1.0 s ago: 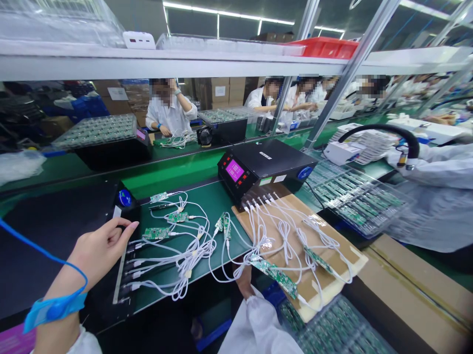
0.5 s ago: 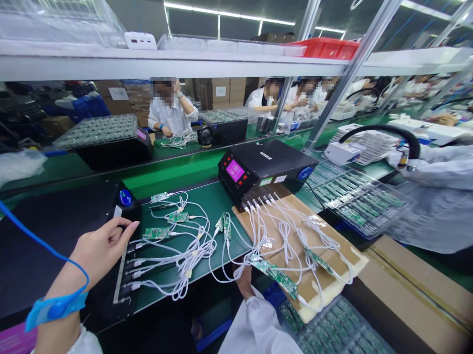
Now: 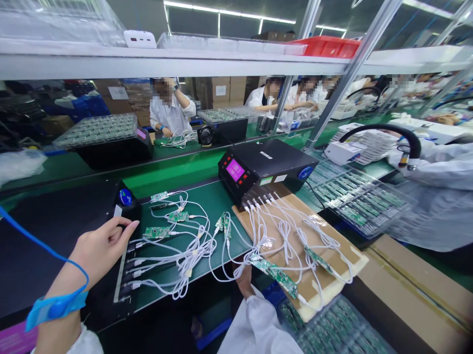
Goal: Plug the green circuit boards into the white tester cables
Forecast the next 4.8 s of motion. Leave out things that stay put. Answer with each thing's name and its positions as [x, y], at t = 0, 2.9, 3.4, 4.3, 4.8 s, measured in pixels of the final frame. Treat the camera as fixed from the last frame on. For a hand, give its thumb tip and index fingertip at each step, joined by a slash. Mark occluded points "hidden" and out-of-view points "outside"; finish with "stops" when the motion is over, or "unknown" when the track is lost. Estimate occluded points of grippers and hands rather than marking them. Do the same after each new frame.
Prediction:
left hand: [135, 226]/[128, 232] [134, 226]/[127, 232] [135, 225]/[128, 231] [187, 232]/[183, 234] [217, 229]/[217, 226]

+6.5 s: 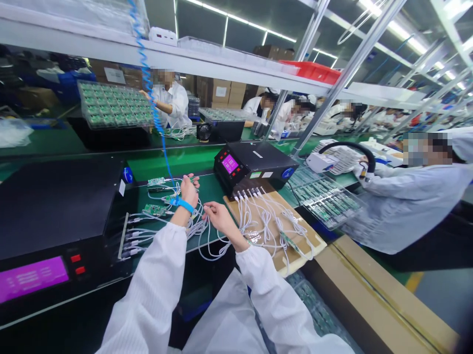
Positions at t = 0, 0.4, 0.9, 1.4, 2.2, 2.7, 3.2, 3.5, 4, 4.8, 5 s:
green circuit board: hidden [217, 213] [220, 205] [220, 209] [209, 196] [223, 210] [244, 225] [250, 226] [242, 223] [240, 215] [239, 215]
green circuit board: [245, 239] [245, 239] [245, 239] [245, 239] hidden hidden [245, 225] [249, 226] [251, 227] [252, 222] [252, 222]
left hand: [188, 171]/[196, 175] [211, 190]/[210, 196] [225, 199]/[225, 199] [218, 194]/[222, 195] [211, 184]/[212, 187] [226, 197]/[230, 203] [254, 229]/[249, 223] [257, 228]/[256, 223] [252, 221]/[252, 217] [250, 210]/[247, 208] [250, 210]/[246, 209]
right hand: [204, 205]/[202, 207] [214, 201]/[217, 202] [226, 201]/[224, 203] [224, 207]/[227, 216] [215, 217]/[213, 212] [234, 240]/[235, 236] [249, 227]/[250, 230] [252, 224]/[254, 229] [258, 223]/[259, 232] [255, 232]/[254, 240] [255, 232]/[253, 240]

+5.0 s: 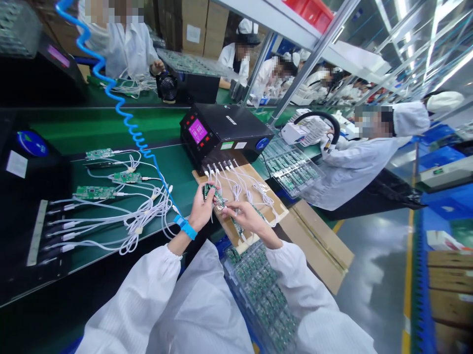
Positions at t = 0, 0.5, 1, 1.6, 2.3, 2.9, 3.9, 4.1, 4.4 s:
green circuit board: [208, 192] [207, 191] [212, 220] [217, 212] [230, 206] [225, 192] [253, 199] [254, 199] [248, 196]
green circuit board: [219, 200] [210, 196] hidden hidden hidden hidden hidden hidden hidden
green circuit board: [238, 227] [238, 227] [237, 225] [236, 223] [240, 216] [232, 198] hidden hidden hidden
green circuit board: [258, 211] [258, 211] [258, 211] [258, 211] [258, 211] [258, 211] [255, 197] [257, 198] [251, 201]
left hand: [218, 186]/[214, 185] [207, 178]/[208, 181] [228, 209]/[223, 216] [232, 216]/[227, 211] [244, 205]/[239, 203] [236, 185]/[231, 184] [262, 200]/[258, 194] [259, 200]/[258, 194] [253, 193]/[251, 189]
right hand: [222, 208]/[221, 216] [218, 216]/[215, 212] [220, 221]/[230, 212] [236, 216]/[237, 222] [245, 220]/[250, 229] [239, 237]/[234, 219] [258, 193]/[259, 201] [261, 190]/[259, 201] [260, 204]/[262, 210]

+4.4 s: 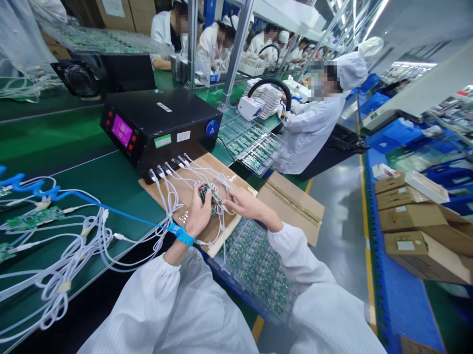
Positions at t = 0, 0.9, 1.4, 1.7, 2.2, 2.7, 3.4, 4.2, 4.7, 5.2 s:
green circuit board: [206, 194] [214, 284] [192, 321] [206, 284] [232, 236] [231, 236] hidden hidden hidden hidden
left hand: [209, 189]/[208, 184] [232, 284]/[213, 249] [207, 311]/[197, 274] [201, 288]/[187, 268] [190, 276]/[181, 269] [193, 274]/[185, 269] [200, 273]/[188, 270] [197, 273]/[186, 272] [193, 274]/[188, 271] [192, 276]/[189, 273]
right hand: [220, 199]/[227, 203] [218, 279]/[210, 265] [191, 307]/[191, 306] [212, 271]/[211, 271] [237, 233]/[237, 234] [237, 234]/[237, 233] unknown

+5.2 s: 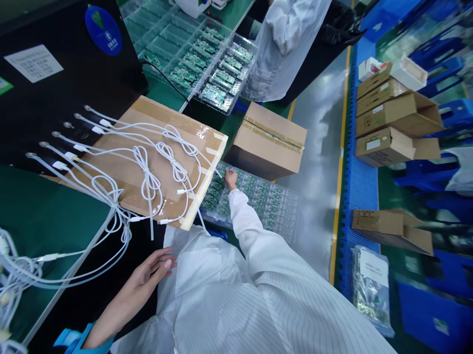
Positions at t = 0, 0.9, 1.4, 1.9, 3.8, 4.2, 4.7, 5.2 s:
left hand: [169, 259]/[173, 249] [176, 255]/[176, 248] [175, 254]/[176, 248] [179, 250]/[178, 245] [182, 257]/[180, 248] [185, 256]/[185, 248] [180, 264]/[182, 254] [184, 263]/[184, 252]
right hand: [226, 170]/[225, 172] [224, 172]/[226, 172] [229, 163]/[229, 162] [224, 167]/[228, 165] unknown

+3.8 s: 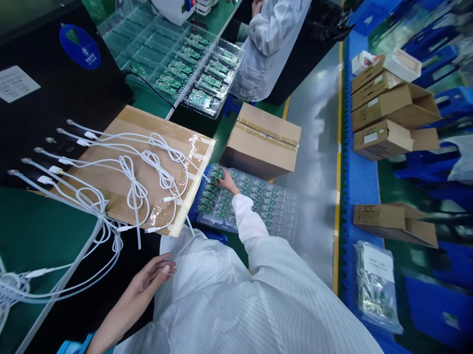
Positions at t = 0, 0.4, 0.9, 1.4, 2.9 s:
left hand: [170, 265]/[172, 255] [173, 264]/[177, 255] [169, 272]/[174, 261] [172, 271]/[176, 259] [171, 286]/[182, 266]

